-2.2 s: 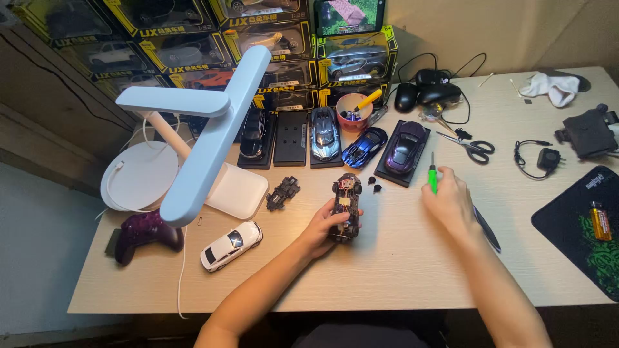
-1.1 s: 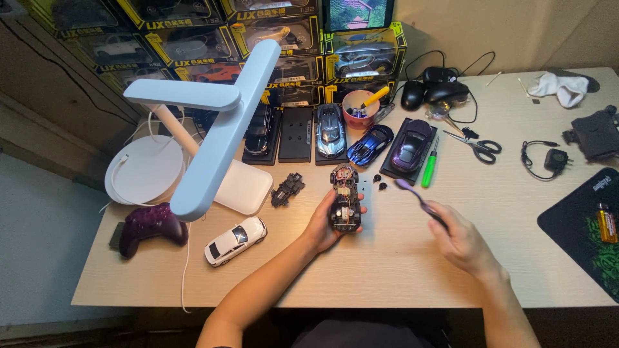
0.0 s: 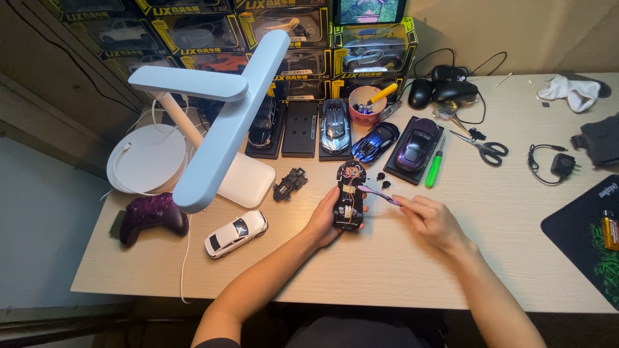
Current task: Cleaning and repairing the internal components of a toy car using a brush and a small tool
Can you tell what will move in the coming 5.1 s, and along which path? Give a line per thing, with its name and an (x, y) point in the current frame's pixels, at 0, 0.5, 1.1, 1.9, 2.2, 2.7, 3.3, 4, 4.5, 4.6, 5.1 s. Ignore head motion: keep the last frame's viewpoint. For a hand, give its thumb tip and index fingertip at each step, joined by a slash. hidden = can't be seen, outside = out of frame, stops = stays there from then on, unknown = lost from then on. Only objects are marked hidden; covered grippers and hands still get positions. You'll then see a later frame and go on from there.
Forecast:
black toy car chassis with exposed wires: (349, 196) (350, 196) (349, 197) (351, 197) (351, 197) (349, 193) (346, 189) (341, 187) (336, 185) (337, 184) (346, 189)
purple and black toothbrush: (394, 200) (392, 203) (392, 210) (394, 204) (397, 203) (391, 202) (389, 201) (387, 206) stops
left hand: (340, 187)/(352, 183) (341, 188)/(352, 184) (340, 187)/(352, 184) (343, 187)/(354, 183) (342, 187)/(355, 184) (356, 206)/(353, 183) (358, 207)/(350, 183) (346, 193)/(346, 177) (340, 191)/(338, 174) (343, 193)/(340, 176) (351, 201)/(348, 184)
right hand: (403, 210)/(393, 200) (401, 212)/(391, 202) (401, 216)/(390, 208) (403, 212)/(393, 204) (406, 211)/(396, 201) (406, 213)/(397, 204) (403, 212)/(397, 205) (403, 216)/(397, 210) (397, 219)/(392, 213) (397, 218)/(391, 212) (397, 216)/(390, 208)

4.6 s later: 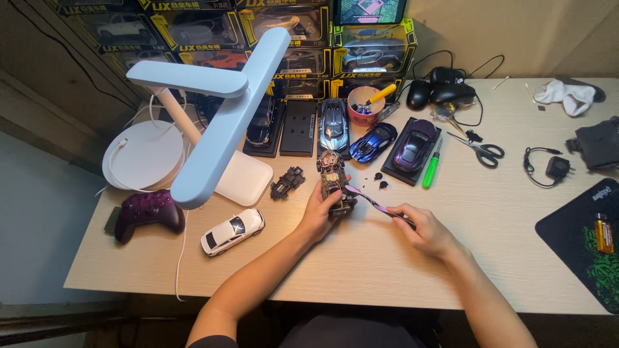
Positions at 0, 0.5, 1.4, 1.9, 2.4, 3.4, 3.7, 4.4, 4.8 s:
black toy car chassis with exposed wires: (335, 183) (344, 188) (351, 197) (353, 200) (354, 210) (352, 208) (353, 209) (351, 205) (350, 196)
purple and black toothbrush: (380, 207) (381, 203) (397, 189) (402, 188) (409, 196) (408, 194) (403, 194) (407, 192) (393, 195)
left hand: (341, 192)/(338, 175) (349, 200)/(346, 183) (356, 211)/(350, 175) (356, 211)/(353, 177) (351, 223)/(362, 191) (349, 220)/(359, 189) (351, 222)/(361, 192) (350, 219)/(358, 187) (353, 206)/(350, 177)
right hand: (394, 217)/(389, 212) (394, 216)/(388, 208) (415, 202)/(404, 194) (421, 198)/(408, 189) (422, 203)/(417, 195) (420, 201)/(414, 194) (415, 202)/(409, 194) (418, 198)/(412, 191) (400, 208)/(398, 201)

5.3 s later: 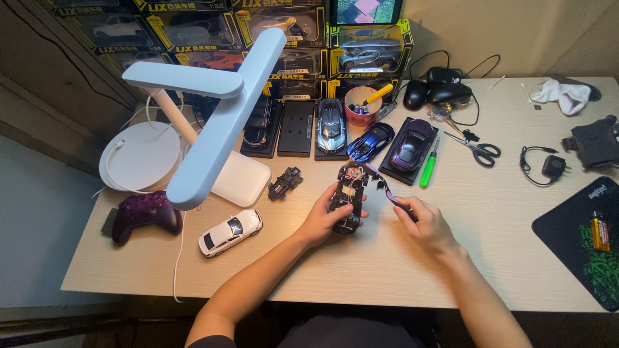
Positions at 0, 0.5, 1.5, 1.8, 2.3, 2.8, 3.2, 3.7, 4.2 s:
black toy car chassis with exposed wires: (347, 197) (352, 201) (348, 208) (350, 209) (353, 212) (352, 210) (337, 189) stops
purple and black toothbrush: (390, 194) (394, 192) (406, 189) (406, 188) (400, 191) (403, 189) (414, 184) (401, 191) (388, 199)
left hand: (352, 207)/(350, 179) (354, 213)/(354, 183) (352, 222)/(356, 190) (353, 223)/(358, 191) (353, 224)/(361, 195) (353, 220)/(360, 194) (336, 191)/(339, 171) (331, 190)/(337, 170) (334, 191)/(335, 168)
right hand: (397, 207)/(396, 203) (400, 203)/(399, 197) (419, 196)/(413, 190) (419, 195)/(412, 189) (413, 197)/(406, 192) (416, 197)/(410, 190) (423, 192)/(419, 185) (410, 198)/(405, 192) (398, 208)/(392, 201)

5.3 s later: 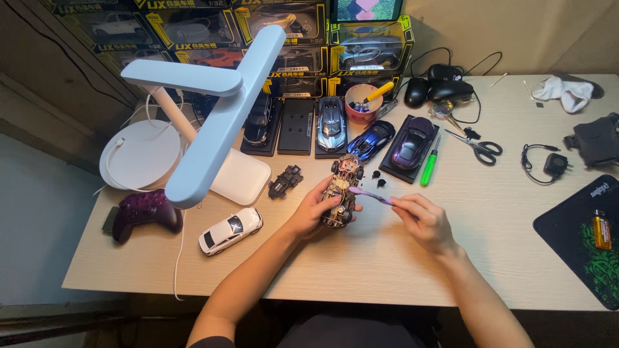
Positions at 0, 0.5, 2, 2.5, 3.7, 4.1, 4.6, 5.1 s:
black toy car chassis with exposed wires: (342, 191) (346, 196) (347, 205) (352, 204) (347, 197) (334, 183) (329, 179) (336, 183)
purple and black toothbrush: (386, 201) (410, 186) (402, 188) (401, 189) (401, 189) (410, 182) (398, 188) (384, 200)
left hand: (341, 199)/(344, 173) (345, 205)/(346, 174) (343, 216)/(354, 187) (350, 215)/(358, 185) (347, 207)/(350, 179) (334, 187)/(338, 170) (330, 184)/(336, 168) (336, 193)/(344, 176)
right hand: (394, 206)/(390, 203) (416, 193)/(413, 186) (415, 195)/(408, 188) (412, 195)/(406, 188) (410, 196)/(404, 188) (420, 193)/(415, 183) (409, 199)/(405, 190) (395, 207)/(390, 203)

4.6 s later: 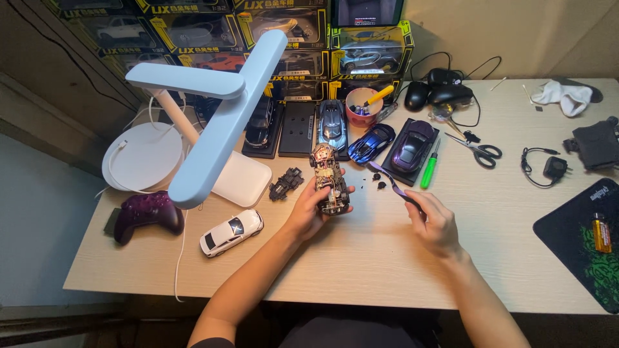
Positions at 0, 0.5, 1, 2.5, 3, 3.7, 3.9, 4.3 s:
black toy car chassis with exposed wires: (329, 181) (336, 185) (335, 186) (342, 193) (350, 201) stops
purple and black toothbrush: (398, 190) (384, 203) (381, 204) (384, 200) (375, 210) (375, 210) (374, 212) (380, 204)
left hand: (330, 186)/(336, 170) (336, 195)/(344, 178) (337, 195)/(341, 177) (350, 215)/(347, 185) (353, 226)/(356, 195) stops
right hand: (409, 201)/(405, 192) (394, 209)/(390, 205) (391, 211)/(386, 207) (397, 209)/(390, 204) (392, 213)/(380, 209) (392, 213)/(382, 210) (393, 213)/(383, 211) (397, 209)/(387, 206)

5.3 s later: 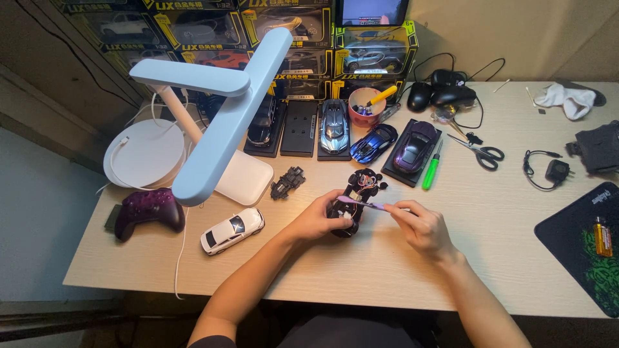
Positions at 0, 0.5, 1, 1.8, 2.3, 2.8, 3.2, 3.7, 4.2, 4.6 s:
left hand: (349, 226)/(353, 196) (354, 226)/(357, 196) (354, 225)/(357, 195) (355, 226)/(357, 195) (351, 224)/(353, 195) (352, 226)/(355, 195) (351, 224)/(353, 195) (354, 225)/(357, 194) (359, 221)/(359, 192) (362, 219)/(363, 190)

